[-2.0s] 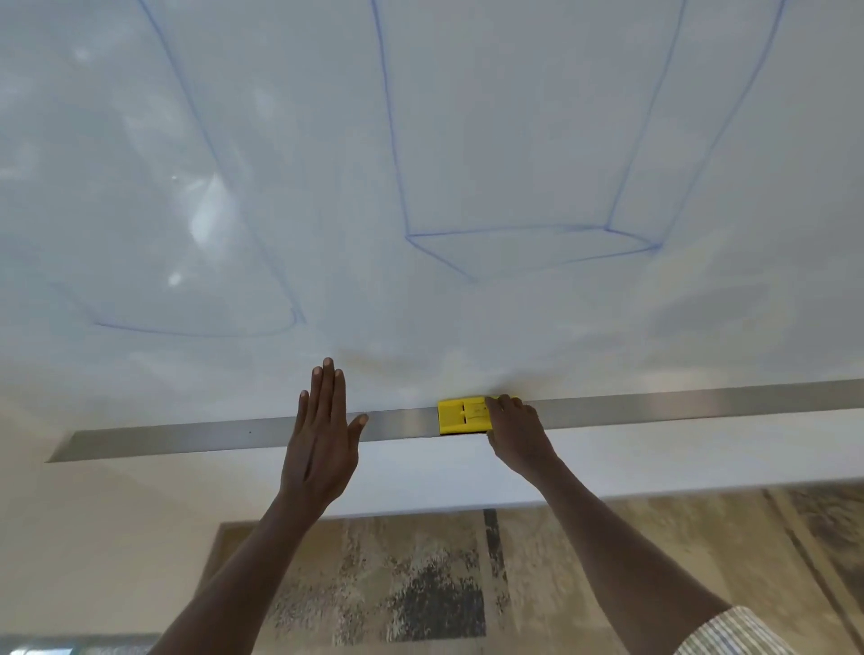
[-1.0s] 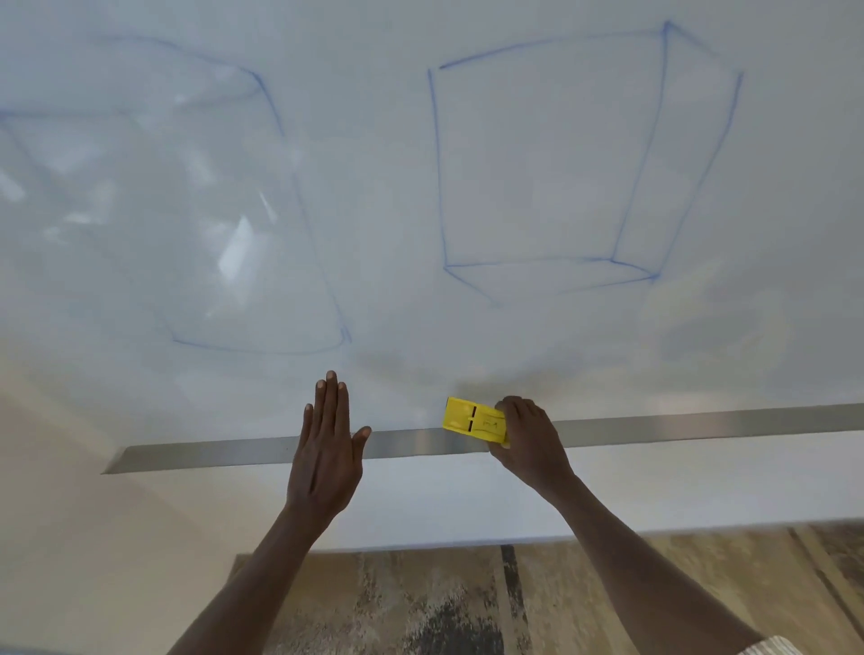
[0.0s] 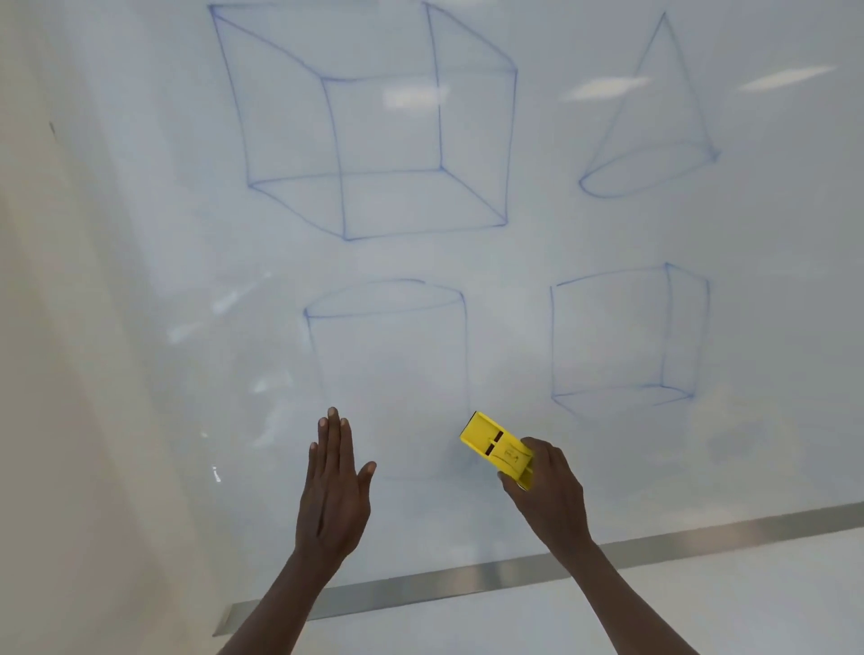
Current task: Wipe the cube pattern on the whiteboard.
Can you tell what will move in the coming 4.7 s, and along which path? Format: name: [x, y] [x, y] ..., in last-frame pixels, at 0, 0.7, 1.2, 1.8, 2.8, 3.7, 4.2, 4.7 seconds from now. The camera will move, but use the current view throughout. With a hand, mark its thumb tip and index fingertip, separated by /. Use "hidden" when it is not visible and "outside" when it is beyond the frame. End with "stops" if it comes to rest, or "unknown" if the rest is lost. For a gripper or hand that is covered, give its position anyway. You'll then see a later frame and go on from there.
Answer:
yellow whiteboard eraser: [501, 450] [440, 300] [417, 217] [391, 207] [356, 187] [379, 235] [380, 229] [363, 229]
left hand: [368, 458]/[338, 421] [293, 324]/[255, 291] [243, 237]/[198, 197] stops
right hand: [503, 484]/[521, 450] [437, 326]/[463, 291] [412, 245]/[426, 205] [389, 228]/[400, 196] [358, 210]/[362, 174] [391, 256]/[380, 225] [390, 252]/[383, 219] [374, 251]/[367, 218]

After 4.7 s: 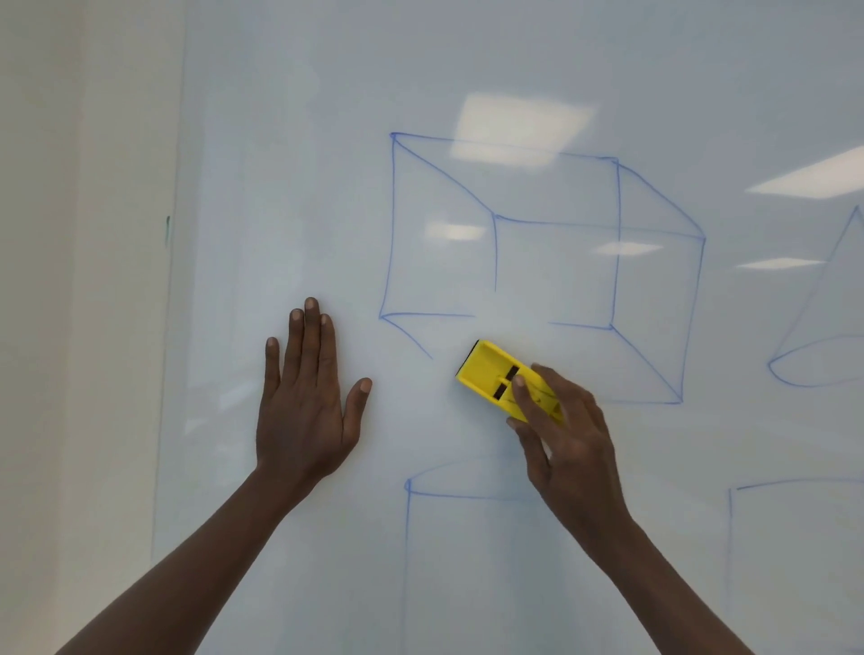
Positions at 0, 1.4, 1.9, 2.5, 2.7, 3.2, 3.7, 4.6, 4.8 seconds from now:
yellow whiteboard eraser: [513, 386] [432, 334] [413, 324] [405, 327] [422, 297] [424, 251] [421, 225] [415, 172] [434, 145]
right hand: [522, 416]/[523, 375] [445, 363]/[438, 322] [424, 354]/[415, 312] [414, 356]/[413, 314] [428, 327]/[431, 286] [424, 282]/[433, 239] [420, 253]/[431, 211] [418, 200]/[426, 153] [431, 170]/[445, 124]

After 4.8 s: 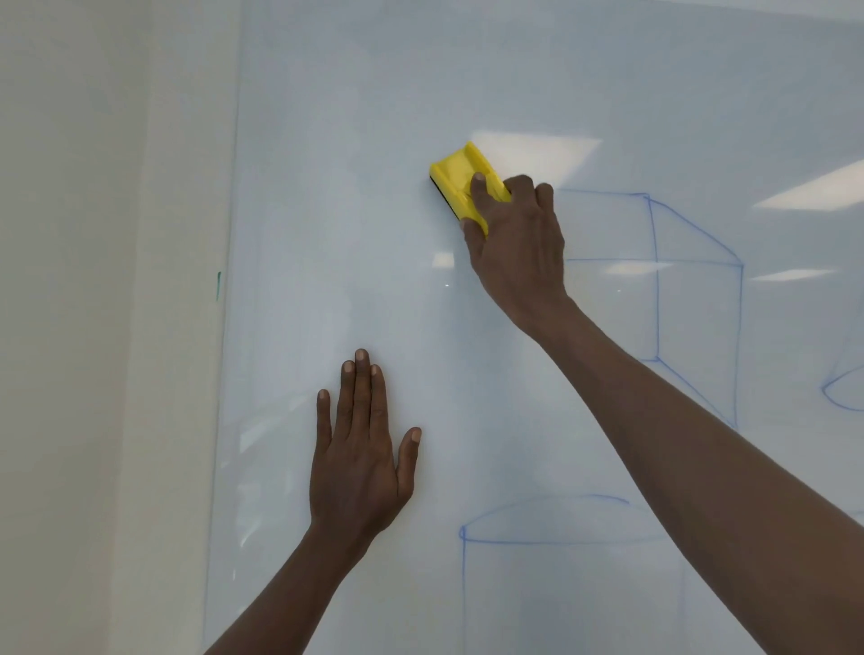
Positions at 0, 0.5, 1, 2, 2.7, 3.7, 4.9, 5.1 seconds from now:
yellow whiteboard eraser: [474, 193] [487, 205] [519, 231] [574, 278] [567, 307] [648, 329] [672, 388] [630, 396]
left hand: [405, 423]/[365, 365] [405, 423]/[366, 365] [406, 423]/[366, 366] [404, 425]/[363, 368] [405, 424]/[362, 367] [475, 372]/[435, 318] stops
right hand: [473, 217]/[483, 173] [488, 231]/[494, 187] [520, 258]/[525, 215] [577, 306]/[581, 264] [568, 334]/[573, 294] [652, 357]/[657, 313] [667, 416]/[683, 373] [626, 423]/[638, 380]

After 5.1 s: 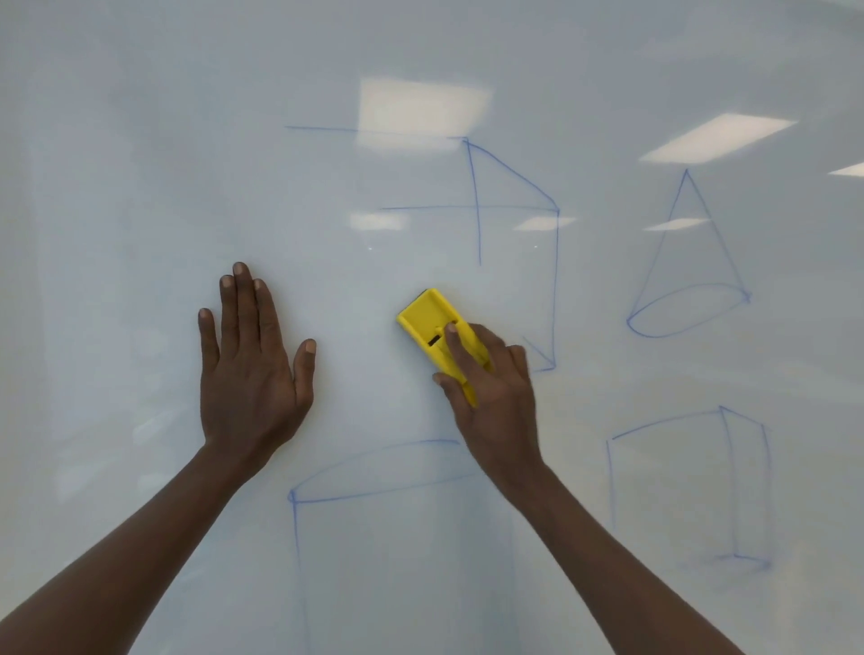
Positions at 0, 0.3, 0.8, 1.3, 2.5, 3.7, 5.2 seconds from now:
yellow whiteboard eraser: [447, 343] [492, 368] [544, 381] [563, 388] [586, 301] [571, 222] [518, 202]
right hand: [444, 370]/[453, 326] [496, 395]/[498, 352] [543, 407]/[550, 365] [558, 414]/[569, 371] [571, 317]/[594, 282] [559, 231]/[580, 198] [514, 226]/[527, 184]

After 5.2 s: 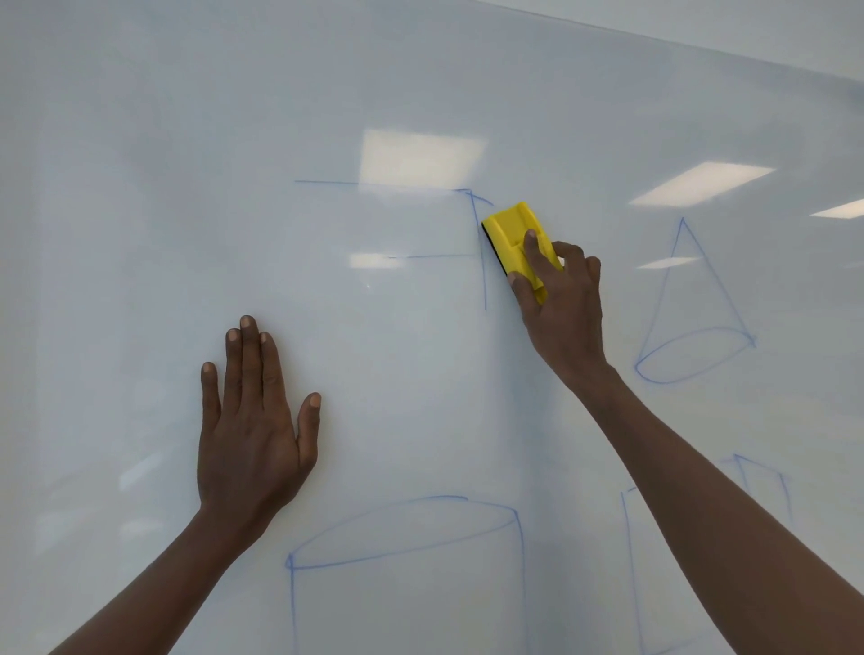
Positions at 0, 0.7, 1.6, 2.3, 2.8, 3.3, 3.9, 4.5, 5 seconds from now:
yellow whiteboard eraser: [524, 251] [512, 226] [480, 235] [498, 304] [494, 321] [466, 277] [411, 266] [383, 272] [439, 199]
right hand: [520, 274]/[532, 234] [509, 246]/[523, 206] [478, 262]/[488, 218] [496, 332]/[505, 290] [494, 348]/[501, 306] [471, 303]/[471, 261] [422, 294]/[414, 249] [393, 300]/[385, 255] [439, 224]/[442, 182]

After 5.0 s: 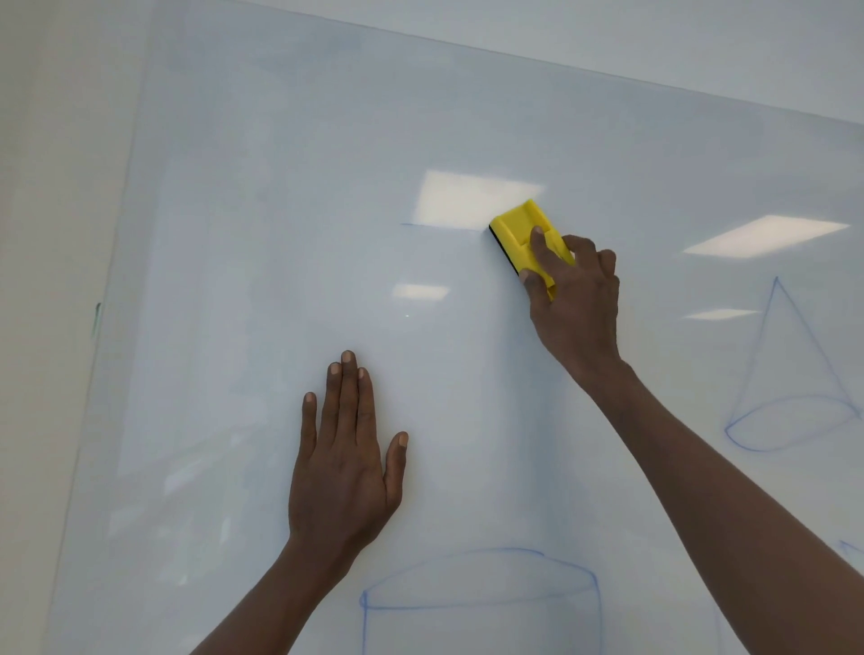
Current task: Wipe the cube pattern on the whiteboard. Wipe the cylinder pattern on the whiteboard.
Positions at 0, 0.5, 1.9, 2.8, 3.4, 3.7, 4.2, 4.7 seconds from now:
yellow whiteboard eraser: [533, 247] [537, 232] [420, 252] [370, 365] [414, 507] [398, 546] [406, 628] outside
left hand: [390, 428]/[350, 371] [391, 429]/[350, 370] [390, 432]/[353, 373] [336, 494]/[302, 433] [302, 497]/[279, 427] stops
right hand: [532, 271]/[537, 231] [534, 257]/[542, 216] [429, 281]/[423, 235] [386, 399]/[369, 353] [410, 541]/[418, 491] [375, 583]/[400, 529] outside/[406, 610] outside/[408, 645]

